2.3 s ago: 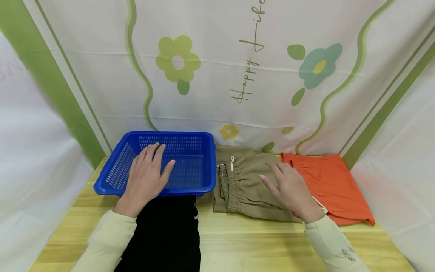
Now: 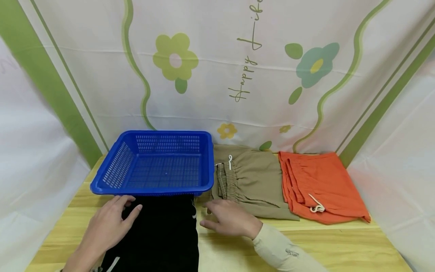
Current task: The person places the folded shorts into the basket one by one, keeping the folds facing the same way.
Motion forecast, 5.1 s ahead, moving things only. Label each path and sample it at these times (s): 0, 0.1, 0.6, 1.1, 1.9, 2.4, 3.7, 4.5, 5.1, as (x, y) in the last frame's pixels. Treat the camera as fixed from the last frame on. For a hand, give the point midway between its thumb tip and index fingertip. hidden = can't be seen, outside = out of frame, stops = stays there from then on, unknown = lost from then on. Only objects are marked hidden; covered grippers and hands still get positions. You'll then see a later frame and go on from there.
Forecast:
folded black shorts: (156, 238) (156, 238) (156, 238) (157, 237) (159, 238) (163, 239) (170, 240) (171, 238) (174, 215)
left hand: (136, 206) (135, 205) (136, 202) (135, 207) (136, 211) (138, 219) (143, 227) (144, 224) (137, 202)
right hand: (200, 217) (198, 217) (191, 222) (189, 224) (190, 222) (194, 220) (203, 232) (207, 234) (208, 204)

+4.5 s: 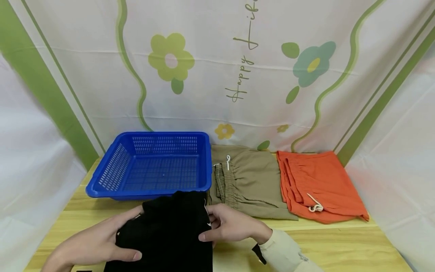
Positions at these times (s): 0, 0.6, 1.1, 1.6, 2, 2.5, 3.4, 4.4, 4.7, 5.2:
folded black shorts: (167, 242) (169, 219) (164, 191) (161, 167) (159, 157) (158, 158) (160, 165) (157, 159) (157, 160) (158, 164)
left hand: (141, 227) (133, 204) (123, 175) (130, 160) (129, 150) (128, 132) (127, 144) (124, 130) (131, 131) (137, 139)
right hand: (204, 237) (205, 205) (208, 178) (202, 158) (200, 149) (195, 143) (189, 145) (190, 140) (190, 142) (190, 148)

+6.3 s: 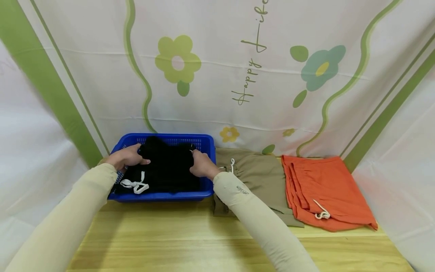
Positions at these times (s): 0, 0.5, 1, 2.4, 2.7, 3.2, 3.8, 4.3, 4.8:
left hand: (142, 152) (141, 155) (140, 158) (142, 162) (149, 157) (163, 159) (176, 164) (193, 175) (209, 187)
right hand: (191, 160) (189, 164) (188, 165) (187, 177) (188, 177) (191, 168) (209, 167) (230, 172) (250, 178)

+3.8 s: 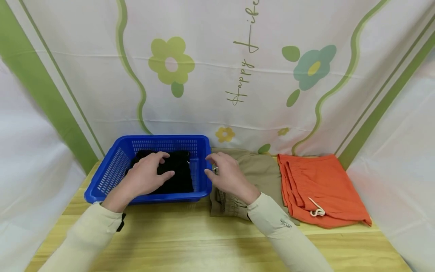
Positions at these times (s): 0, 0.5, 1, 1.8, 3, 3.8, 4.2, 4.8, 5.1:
folded khaki shorts: (249, 185) (249, 185) (249, 185) (249, 185) (249, 190) (248, 203) (249, 203) stops
left hand: (171, 165) (188, 175) (204, 187) (231, 216) (234, 224) (230, 243) (220, 220) (213, 204) (212, 205)
right hand: (204, 167) (225, 171) (245, 178) (268, 178) (262, 191) (261, 204) (272, 194) (279, 202) (275, 202)

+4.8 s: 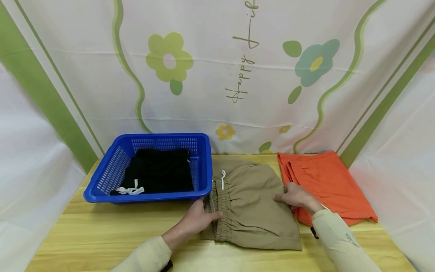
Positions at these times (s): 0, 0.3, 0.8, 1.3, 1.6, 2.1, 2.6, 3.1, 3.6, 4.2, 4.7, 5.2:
folded khaki shorts: (250, 203) (252, 204) (255, 208) (257, 210) (260, 210) (265, 207) (264, 199) (255, 192) (243, 186) (229, 180) (220, 179) (209, 175)
left hand: (213, 203) (212, 204) (221, 202) (231, 199) (235, 195) (233, 185) (236, 179) (227, 172) (212, 167) (197, 163) (188, 160) (178, 157)
right hand: (280, 201) (276, 201) (275, 198) (276, 196) (277, 196) (281, 191) (284, 184) (280, 175) (272, 170) (259, 165) (251, 161) (242, 159)

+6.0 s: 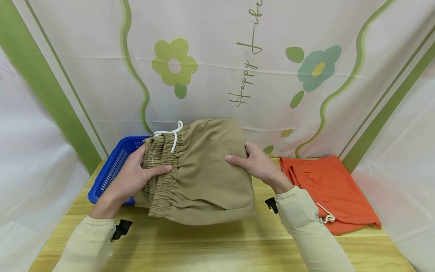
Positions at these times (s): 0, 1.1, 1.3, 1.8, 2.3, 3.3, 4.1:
folded khaki shorts: (197, 172) (183, 169) (181, 168) (176, 167) (171, 165) (163, 167) (159, 166)
left hand: (167, 154) (155, 152) (154, 152) (149, 150) (144, 148) (134, 145) (133, 147)
right hand: (227, 155) (212, 154) (212, 153) (206, 152) (200, 149) (194, 150) (196, 150)

